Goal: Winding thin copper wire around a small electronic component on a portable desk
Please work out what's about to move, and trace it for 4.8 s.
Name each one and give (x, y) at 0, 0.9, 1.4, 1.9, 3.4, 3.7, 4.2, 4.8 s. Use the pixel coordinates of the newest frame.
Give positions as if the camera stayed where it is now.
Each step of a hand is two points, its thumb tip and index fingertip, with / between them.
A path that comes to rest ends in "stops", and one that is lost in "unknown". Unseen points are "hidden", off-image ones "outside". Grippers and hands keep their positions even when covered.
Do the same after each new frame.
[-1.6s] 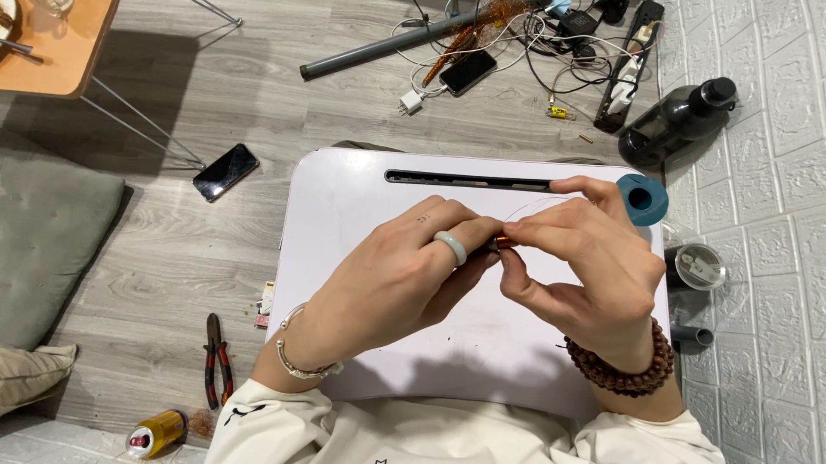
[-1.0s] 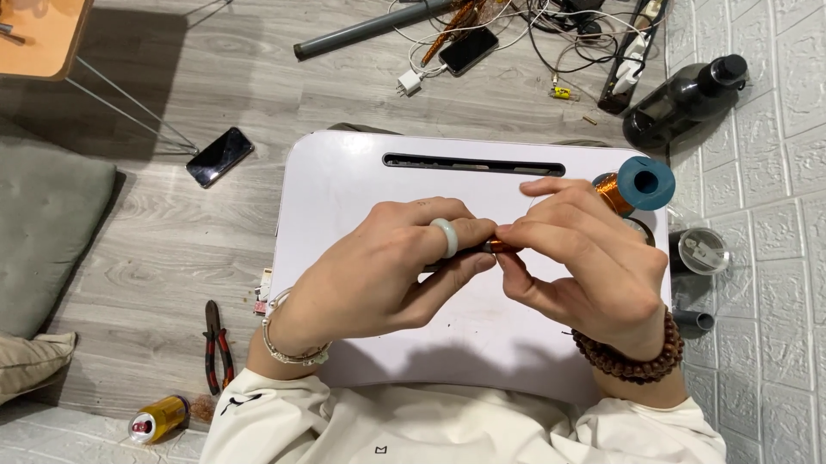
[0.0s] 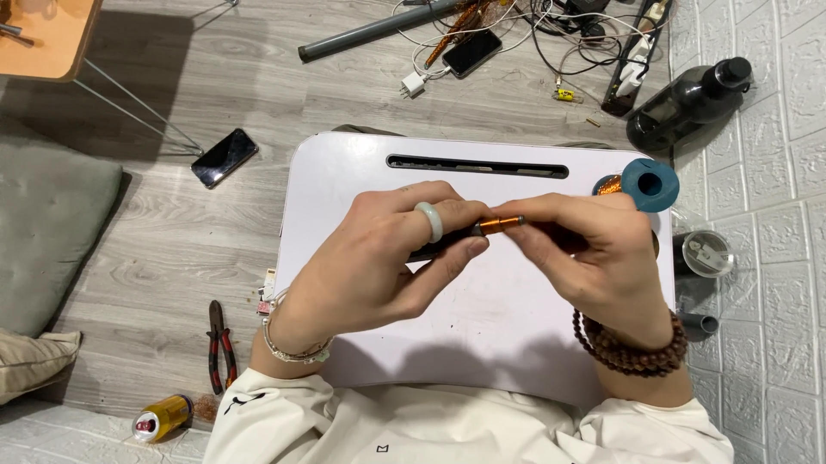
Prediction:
dark rod-shaped component with copper coil: (475, 229) (484, 202) (478, 208) (434, 183) (478, 183) (518, 182) (533, 222) (474, 251)
thin copper wire strand: hidden (580, 183) (496, 189) (496, 160) (558, 132) hidden hidden hidden
left hand: (477, 248)/(492, 221) (479, 214)/(481, 183) (471, 220)/(482, 195) (435, 196)/(444, 166) (465, 189)/(466, 164) (481, 191)/(499, 157) (495, 236)/(525, 198) (469, 256)/(469, 248)
right hand: (511, 233)/(498, 215) (510, 224)/(502, 223) (519, 187)/(509, 180) (531, 186)/(542, 120) (579, 119)/(574, 116) (562, 184)/(549, 123) (546, 209)/(559, 175) (485, 250)/(485, 237)

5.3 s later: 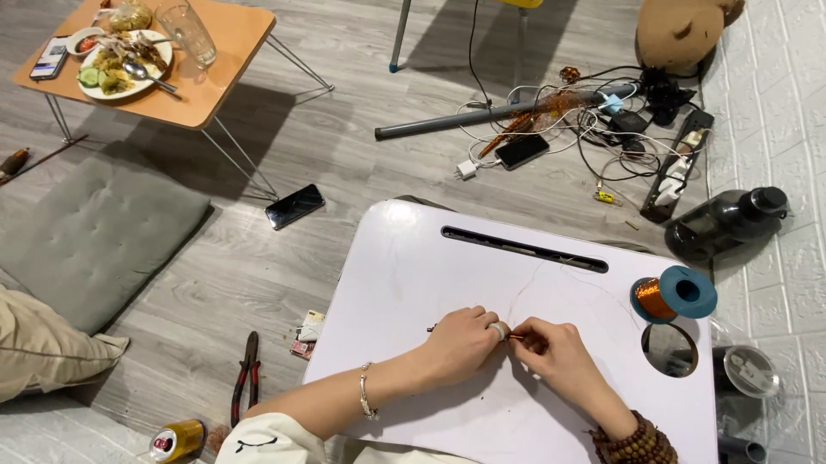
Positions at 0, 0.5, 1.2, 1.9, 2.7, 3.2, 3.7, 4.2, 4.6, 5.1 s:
thin copper wire strand: (532, 277) (508, 309) (542, 277) (543, 280) (564, 278) (576, 319) (577, 318) (576, 317) (576, 319) (568, 299)
left hand: (492, 344)/(495, 335) (500, 349)/(493, 339) (498, 349)/(501, 338) (499, 347)/(503, 340) (506, 349)/(513, 339) (501, 343)/(507, 335) (499, 346)/(505, 348) (502, 347)/(509, 352) (504, 338)/(513, 331) (505, 347)/(516, 334)
right hand: (512, 348)/(511, 344) (502, 345)/(510, 340) (508, 350)/(515, 346) (508, 350)/(515, 340) (528, 333)/(513, 311) (513, 343)/(517, 341) (523, 344)/(523, 342) (524, 344)/(527, 343) (526, 346)/(527, 345) (523, 352)/(526, 332)

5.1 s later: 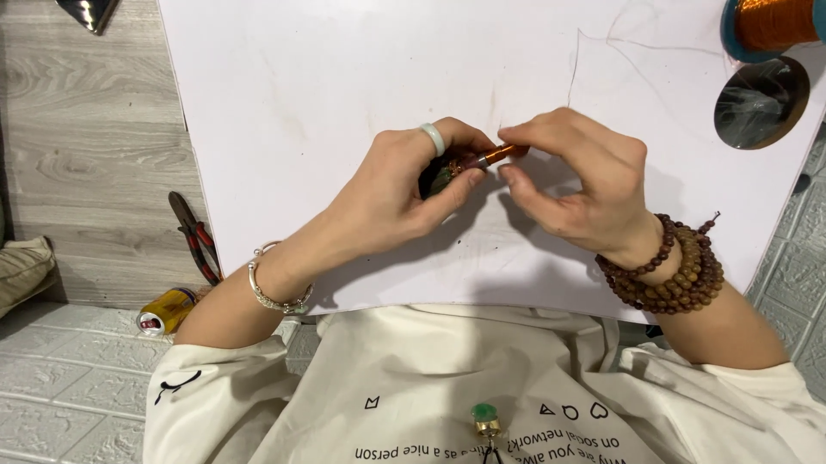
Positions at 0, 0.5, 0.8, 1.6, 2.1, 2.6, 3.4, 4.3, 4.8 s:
dark rod-shaped component with copper coil: (478, 161) (474, 168) (473, 166) (479, 185) (487, 201) (494, 210) (488, 211) (476, 196) (480, 197)
thin copper wire strand: (577, 52) (603, 87) (605, 95) (597, 97) (592, 85) (585, 77) (588, 90) stops
left hand: (471, 178)/(486, 152) (472, 187)/(481, 165) (468, 186)/(476, 164) (477, 192)/(475, 182) (485, 203)/(474, 194) (489, 208)/(477, 196) (475, 209)/(474, 202) (468, 206)/(473, 195) (470, 207)/(482, 194)
right hand: (503, 168)/(504, 136) (494, 176)/(493, 154) (494, 175)/(496, 151) (491, 196)/(512, 185) (524, 208)/(521, 193) (510, 195)/(515, 183) (518, 191)/(517, 181) (511, 192)/(508, 180) (511, 194)/(507, 185)

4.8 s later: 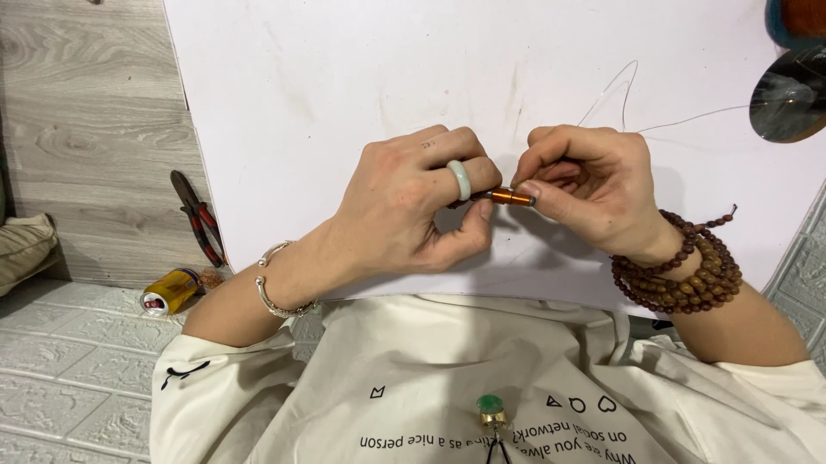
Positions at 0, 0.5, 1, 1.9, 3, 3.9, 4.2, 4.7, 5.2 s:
dark rod-shaped component with copper coil: (493, 195) (485, 158) (483, 159) (481, 165) (478, 187) (484, 178) (481, 169) stops
thin copper wire strand: (609, 86) (612, 85) (610, 83) (610, 82) (616, 87) (642, 104) (646, 107) (644, 129) (634, 130)
left hand: (483, 204)/(495, 191) (481, 169)/(491, 173) (476, 171)/(483, 194) (477, 187)/(466, 209) (464, 202)/(455, 222) (474, 191)/(464, 222) (475, 188)/(466, 213) (473, 182)/(461, 213) (479, 183)/(464, 199)
right hand: (524, 192)/(520, 182) (509, 197)/(513, 186) (519, 199)/(520, 187) (529, 188)/(531, 174) (520, 194)/(521, 181) (519, 171)/(508, 164) (513, 179)/(508, 164) (514, 191)/(498, 196) (515, 195)/(499, 194)

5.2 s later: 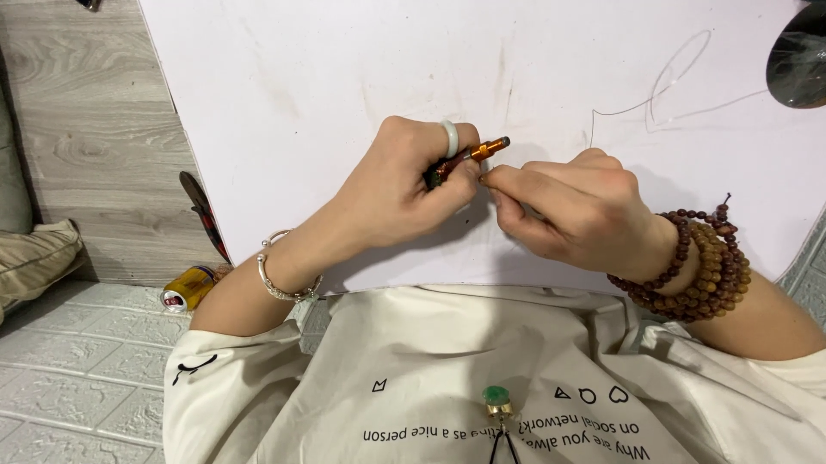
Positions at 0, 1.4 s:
dark rod-shaped component with copper coil: (467, 156) (490, 157)
left hand: (469, 172)/(454, 190) (482, 167)/(489, 150)

